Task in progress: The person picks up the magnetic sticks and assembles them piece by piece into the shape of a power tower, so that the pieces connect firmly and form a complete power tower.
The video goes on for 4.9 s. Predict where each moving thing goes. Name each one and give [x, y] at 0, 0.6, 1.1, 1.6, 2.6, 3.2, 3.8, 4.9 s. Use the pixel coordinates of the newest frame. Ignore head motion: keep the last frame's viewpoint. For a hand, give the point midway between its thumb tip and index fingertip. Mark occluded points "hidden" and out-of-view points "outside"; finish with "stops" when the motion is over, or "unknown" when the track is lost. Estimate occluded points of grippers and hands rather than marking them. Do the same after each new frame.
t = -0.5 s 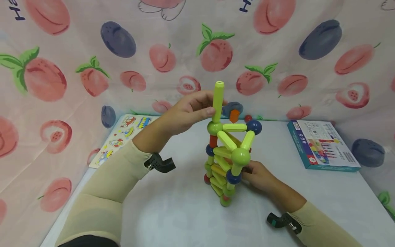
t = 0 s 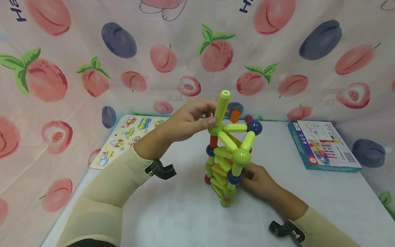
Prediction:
magnetic stick tower: [227, 163] [215, 163] [213, 167] stops
lime green magnetic stick: [222, 108] [201, 120] [196, 127] stops
peach magnetic stick: hidden hidden hidden hidden hidden hidden [244, 113] [242, 130]
left hand: [220, 120] [198, 141] [194, 145] [195, 145] [194, 151] [194, 155] stops

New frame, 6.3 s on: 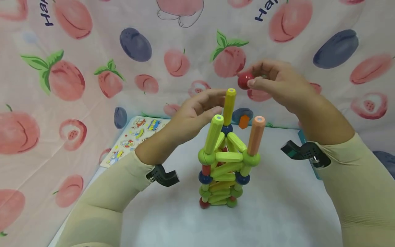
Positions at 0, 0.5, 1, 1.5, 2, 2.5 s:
yellow magnetic stick: [229, 107] [229, 110] [230, 112] [232, 117] [231, 120] [231, 120]
peach magnetic stick: [256, 136] [256, 136] [256, 136] [247, 131] [246, 131] [244, 132]
red magnetic ball: [245, 80] [234, 85] [236, 87] [244, 100] [239, 102] [239, 102]
left hand: [225, 103] [230, 105] [231, 83] [238, 92] [214, 131] unknown
right hand: [247, 81] [236, 86] [264, 116] [248, 125] [249, 125] unknown

